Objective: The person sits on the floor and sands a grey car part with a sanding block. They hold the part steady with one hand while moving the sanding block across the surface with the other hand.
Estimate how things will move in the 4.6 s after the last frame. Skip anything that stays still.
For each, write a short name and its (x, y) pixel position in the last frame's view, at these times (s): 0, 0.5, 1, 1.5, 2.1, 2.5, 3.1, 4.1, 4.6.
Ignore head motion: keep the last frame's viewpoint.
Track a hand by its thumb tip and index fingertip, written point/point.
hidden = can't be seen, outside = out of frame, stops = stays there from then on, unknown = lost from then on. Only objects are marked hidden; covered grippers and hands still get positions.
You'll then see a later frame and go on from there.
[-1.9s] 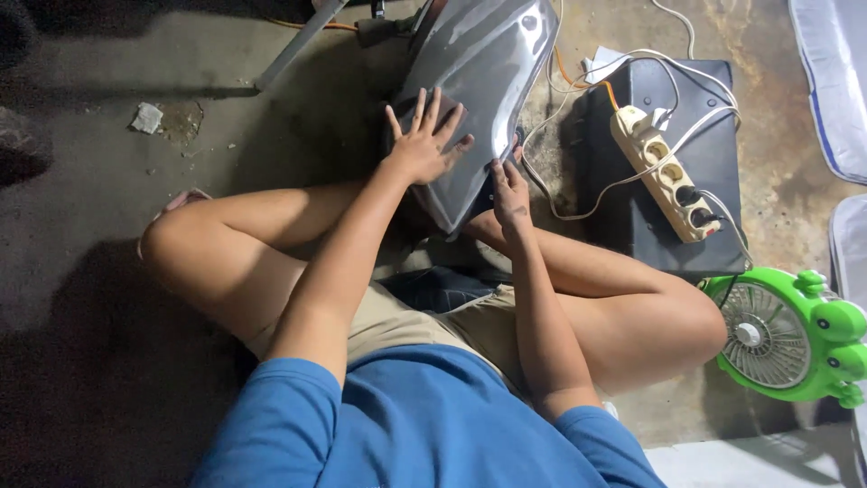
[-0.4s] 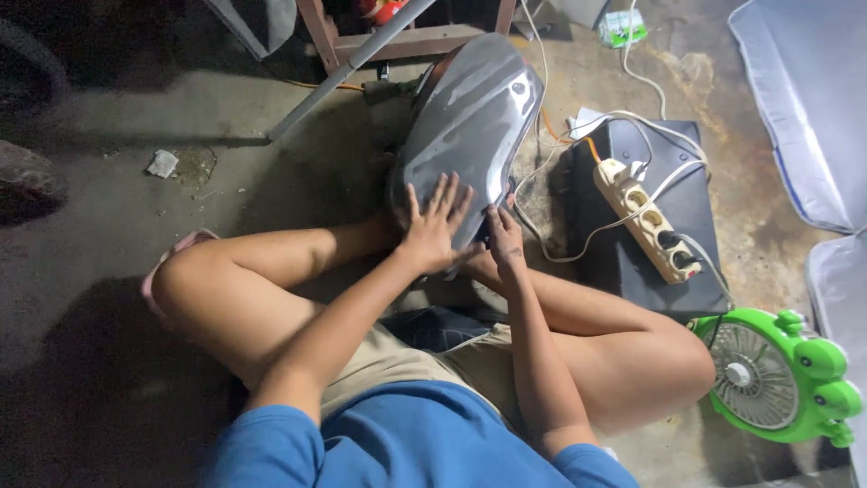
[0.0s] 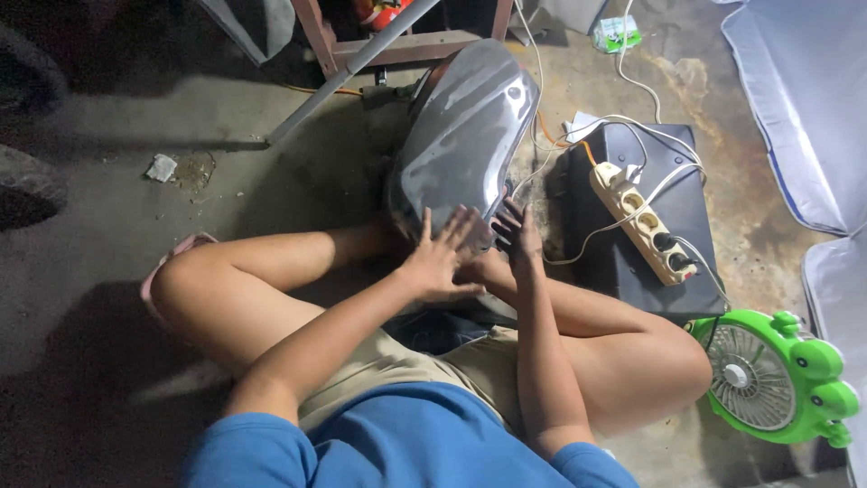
dark sanding block: (466, 233) (448, 207) (460, 214) (478, 234) (475, 235) (458, 215) (459, 205) (456, 225) (453, 215)
left hand: (482, 296)/(490, 235) (476, 261)/(471, 202) (481, 266)/(484, 211) (477, 302)/(500, 241) (486, 296)/(500, 240) (485, 263)/(482, 206) (481, 275)/(484, 202) (470, 306)/(485, 226) (474, 289)/(476, 210)
right hand: (532, 200)/(509, 198) (520, 202)/(508, 201) (512, 199)/(507, 201) (514, 198)/(506, 199) (500, 210)/(501, 208) stops

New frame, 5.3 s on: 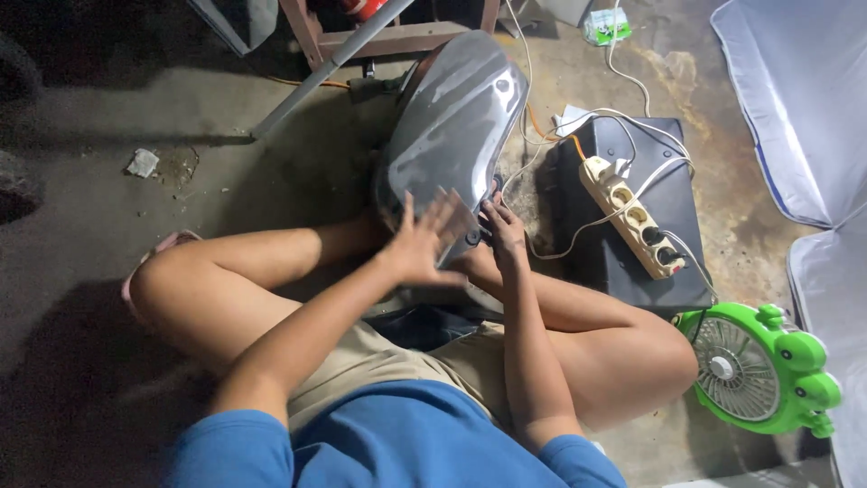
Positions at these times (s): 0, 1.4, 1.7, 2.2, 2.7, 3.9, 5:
dark sanding block: (450, 220) (440, 209) (437, 208) (446, 226) (438, 204) (440, 202) (442, 236)
left hand: (462, 289)/(473, 219) (470, 270)/(466, 206) (469, 266)/(459, 198) (465, 296)/(472, 224) (470, 261)/(464, 196) (467, 265)/(464, 199) (422, 284)/(437, 248)

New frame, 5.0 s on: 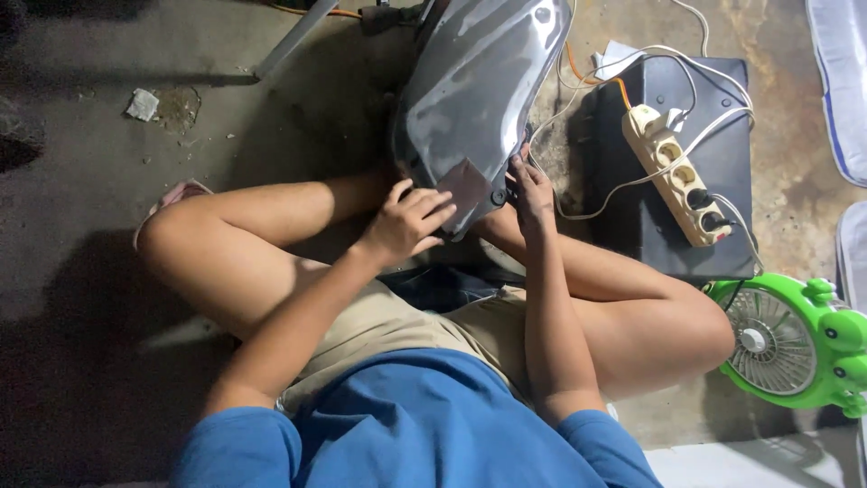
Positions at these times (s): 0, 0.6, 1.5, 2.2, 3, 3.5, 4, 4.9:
dark sanding block: (461, 192) (450, 192) (606, 107) (529, 149) (474, 176) (665, 81) (555, 135) (459, 187)
left hand: (436, 242)/(455, 205) (436, 209)/(426, 182) (424, 171)/(404, 126) (469, 193)/(458, 156) (451, 184)/(445, 166) (431, 191)/(420, 151) (442, 199)/(436, 169) (454, 181)/(443, 142)
right hand: (512, 158)/(506, 162) (514, 159)/(513, 161) (617, 129)/(620, 134) (561, 171)/(559, 169) (514, 192)/(513, 197) (679, 113)/(684, 110) (587, 172)/(579, 165) (478, 219)/(476, 203)

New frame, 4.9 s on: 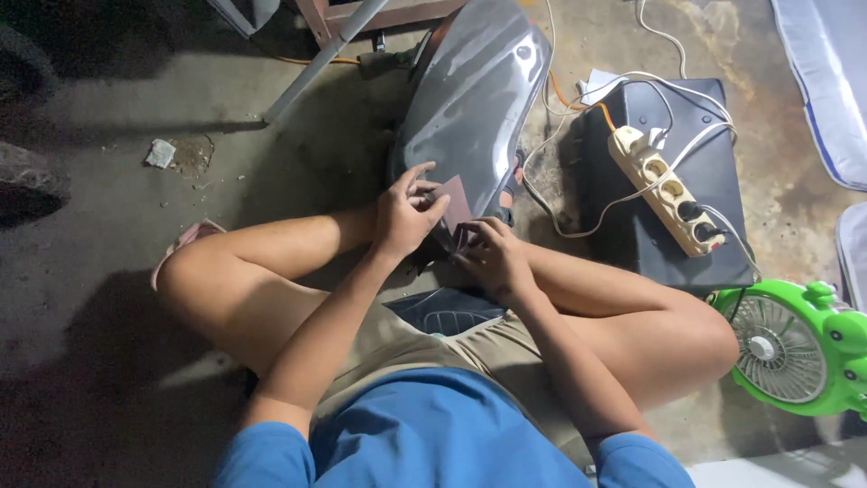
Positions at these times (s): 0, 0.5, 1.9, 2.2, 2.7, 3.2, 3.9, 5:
dark sanding block: (452, 207) (450, 208) (453, 190) (452, 192) (451, 190) (463, 197) (454, 176) (471, 184)
left hand: (447, 202)/(434, 167) (450, 219)/(451, 193) (426, 204)/(392, 171) (423, 203)/(386, 169) (425, 207)/(401, 173) (428, 219)/(412, 172) stops
right hand: (473, 237)/(470, 222) (473, 220)/(479, 207) (448, 214)/(441, 188) (444, 218)/(440, 188) (444, 219)/(442, 189) (453, 224)/(451, 192) (448, 204)/(446, 173) (460, 210)/(462, 178)

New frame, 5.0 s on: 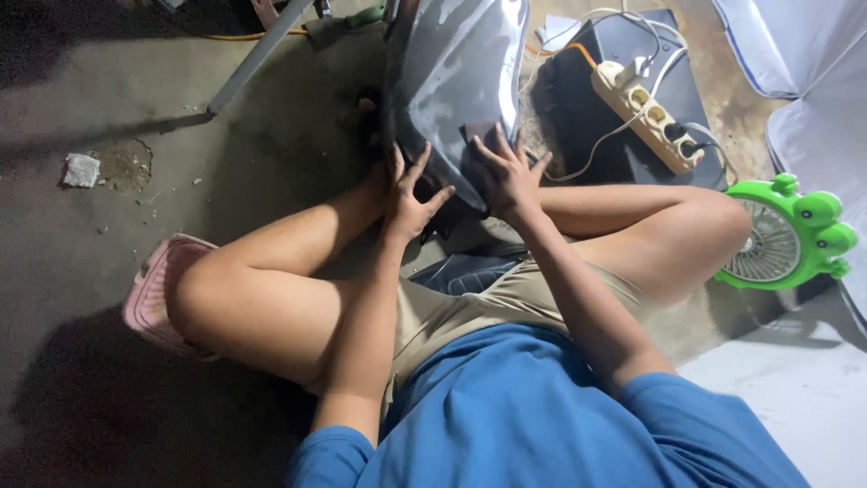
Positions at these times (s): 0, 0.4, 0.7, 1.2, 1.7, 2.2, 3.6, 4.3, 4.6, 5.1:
dark sanding block: (485, 146) (481, 147) (488, 164) (476, 150) (481, 144) (479, 146) (484, 147) (478, 143) (491, 166) (490, 163)
right hand: (477, 175)/(474, 142) (473, 177)/(470, 146) (480, 190)/(475, 160) (469, 182)/(466, 151) (477, 176)/(470, 143) (472, 177)/(468, 147) (473, 175)/(469, 145) (468, 170)/(464, 142) (478, 190)/(475, 162) (480, 188)/(477, 160)

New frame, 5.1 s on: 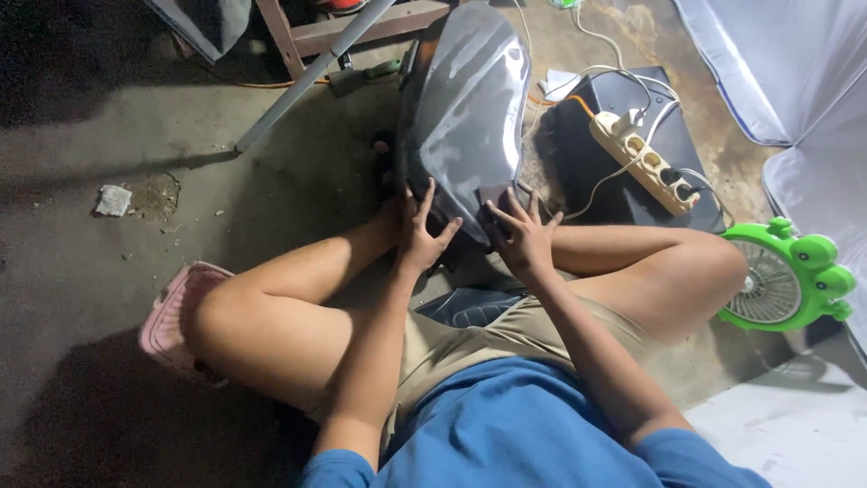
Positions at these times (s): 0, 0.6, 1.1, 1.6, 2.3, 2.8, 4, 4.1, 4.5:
dark sanding block: (497, 206) (485, 180) (485, 180) (486, 176) (492, 201) (482, 183) (502, 204) (494, 187) (499, 192)
right hand: (488, 229)/(485, 203) (478, 208)/(475, 181) (476, 206)/(474, 179) (481, 207)/(477, 180) (483, 224)/(480, 198) (477, 208)/(473, 184) (490, 224)/(489, 200) (486, 213)/(485, 188) (488, 215)/(486, 191)

